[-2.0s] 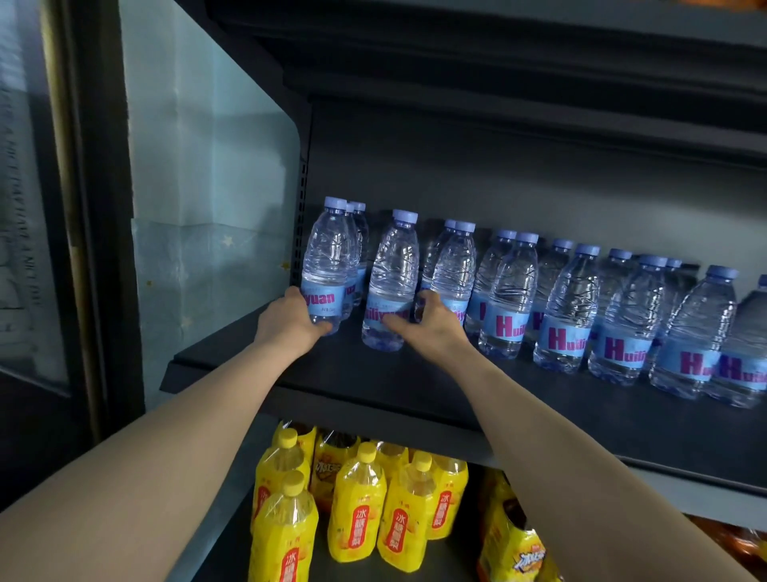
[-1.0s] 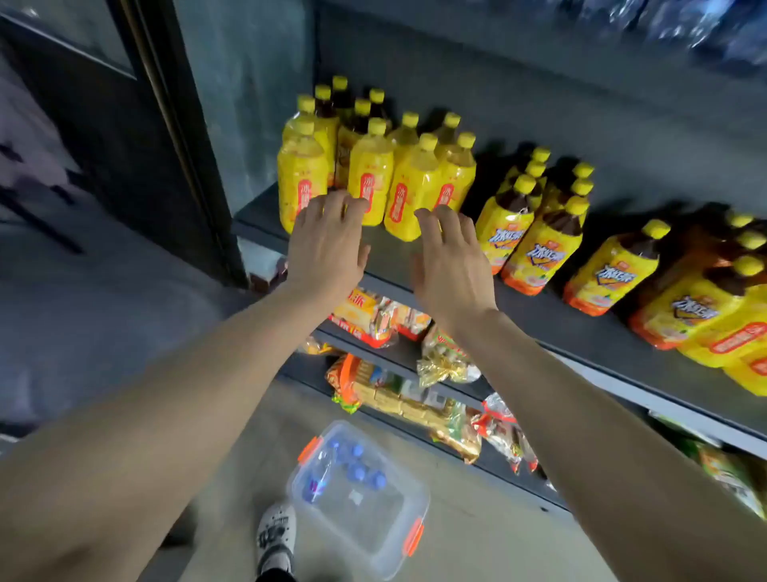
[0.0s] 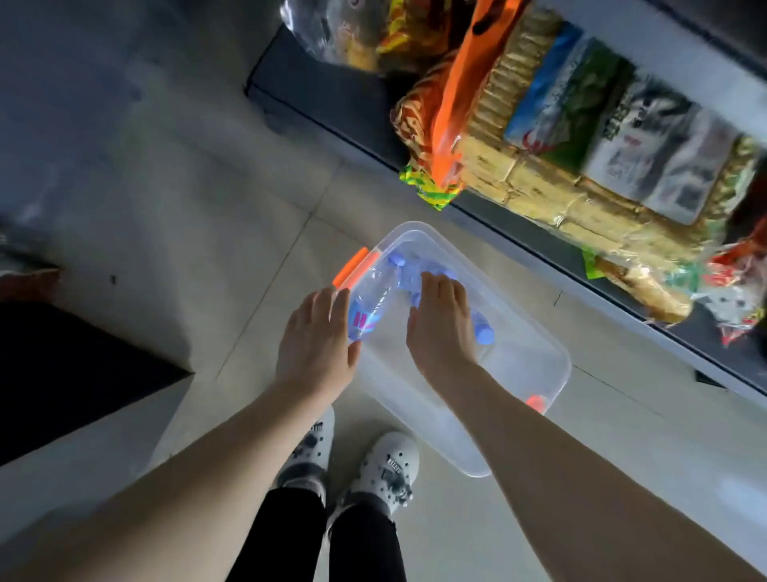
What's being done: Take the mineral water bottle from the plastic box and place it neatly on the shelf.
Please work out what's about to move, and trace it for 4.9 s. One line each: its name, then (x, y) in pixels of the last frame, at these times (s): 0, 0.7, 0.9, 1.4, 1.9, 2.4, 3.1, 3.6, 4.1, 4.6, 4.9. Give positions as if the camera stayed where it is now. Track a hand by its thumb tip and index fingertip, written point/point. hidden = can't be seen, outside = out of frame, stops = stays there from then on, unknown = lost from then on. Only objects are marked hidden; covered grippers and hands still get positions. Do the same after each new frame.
clear water bottle with blue cap: (374, 298) (374, 298) (371, 298) (374, 304) (409, 305) hidden hidden hidden hidden hidden hidden
left hand: (354, 344)/(343, 293) (360, 329)/(336, 276) (359, 328)/(336, 276) (360, 339)/(338, 278) (341, 334)/(337, 278) unknown
right hand: (422, 307)/(423, 280) (399, 273)/(398, 253) (395, 268)/(400, 255) (369, 295)/(385, 273) (415, 283)/(423, 271) unknown

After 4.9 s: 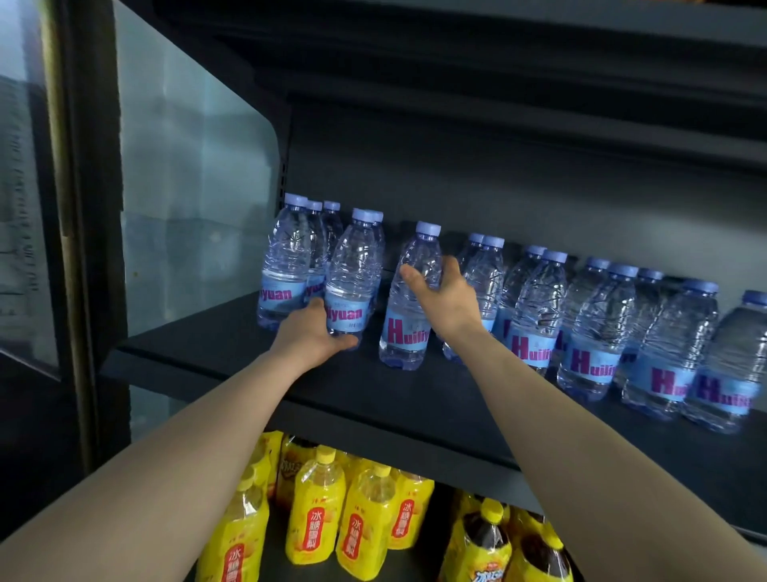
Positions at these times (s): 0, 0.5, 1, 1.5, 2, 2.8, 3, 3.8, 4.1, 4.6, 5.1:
clear water bottle with blue cap: outside outside outside outside outside outside outside outside outside outside (578, 465)
left hand: (357, 341)/(340, 307) (338, 336)/(320, 304) (355, 449)/(341, 396) outside outside outside outside outside outside outside outside/(533, 533)
right hand: (407, 264)/(442, 256) (428, 285)/(456, 271) (443, 450)/(465, 416) outside outside outside outside outside outside outside (562, 421)/(601, 367)

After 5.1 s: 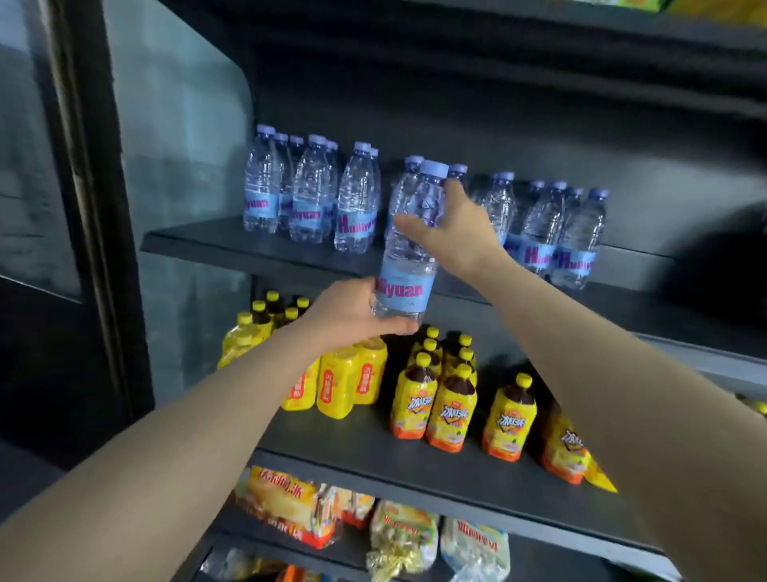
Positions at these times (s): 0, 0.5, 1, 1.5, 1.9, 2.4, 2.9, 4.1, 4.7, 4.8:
clear water bottle with blue cap: (411, 242) (426, 210) (409, 210) stops
left hand: (421, 324)/(402, 296) (353, 240)/(339, 219) (364, 242)/(342, 226) (364, 241)/(343, 225) (364, 242)/(343, 225) (357, 239)/(338, 220) (348, 256)/(330, 224) outside outside outside
right hand: (396, 214)/(430, 200) (414, 181)/(445, 164) (399, 186)/(431, 170) (409, 188)/(429, 170) (396, 196)/(427, 187) (409, 196)/(435, 177) (402, 244)/(420, 223) outside outside outside

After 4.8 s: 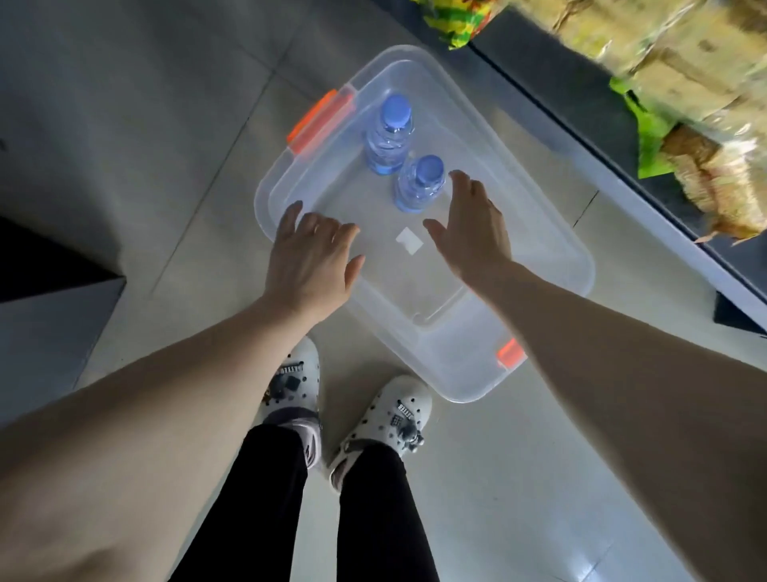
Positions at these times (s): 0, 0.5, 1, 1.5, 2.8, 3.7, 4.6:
clear water bottle with blue cap: (419, 185) (417, 182) (574, 182) hidden hidden hidden hidden
left hand: (354, 257)/(346, 235) (350, 251)/(352, 239) (304, 292)/(296, 262) unknown
right hand: (430, 219)/(452, 179) (408, 195)/(433, 167) (556, 197)/(603, 117) unknown

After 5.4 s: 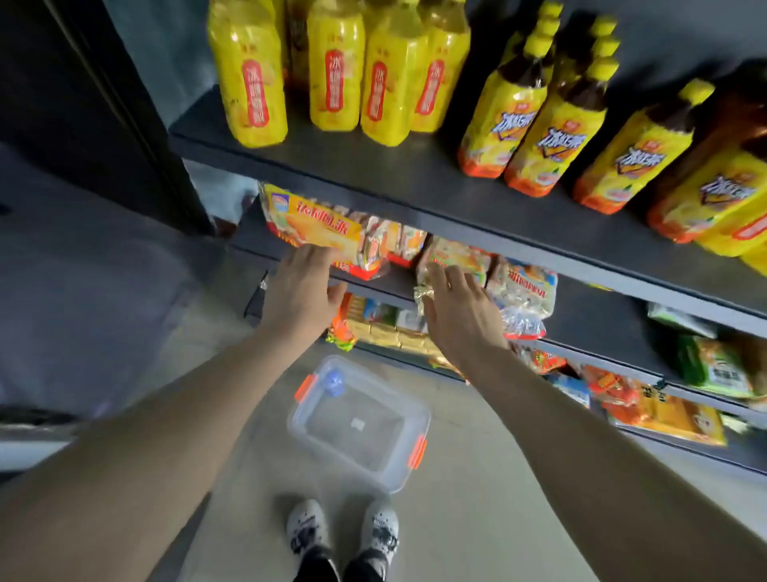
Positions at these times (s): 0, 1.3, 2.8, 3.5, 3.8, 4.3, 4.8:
clear water bottle with blue cap: (334, 383) (331, 381) (606, 52) hidden hidden hidden outside
left hand: (341, 285)/(338, 259) (323, 425)/(319, 435) (413, 257)/(402, 224) outside outside outside outside
right hand: (429, 300)/(433, 269) (327, 386)/(334, 372) (580, 26)/(594, 33) unknown

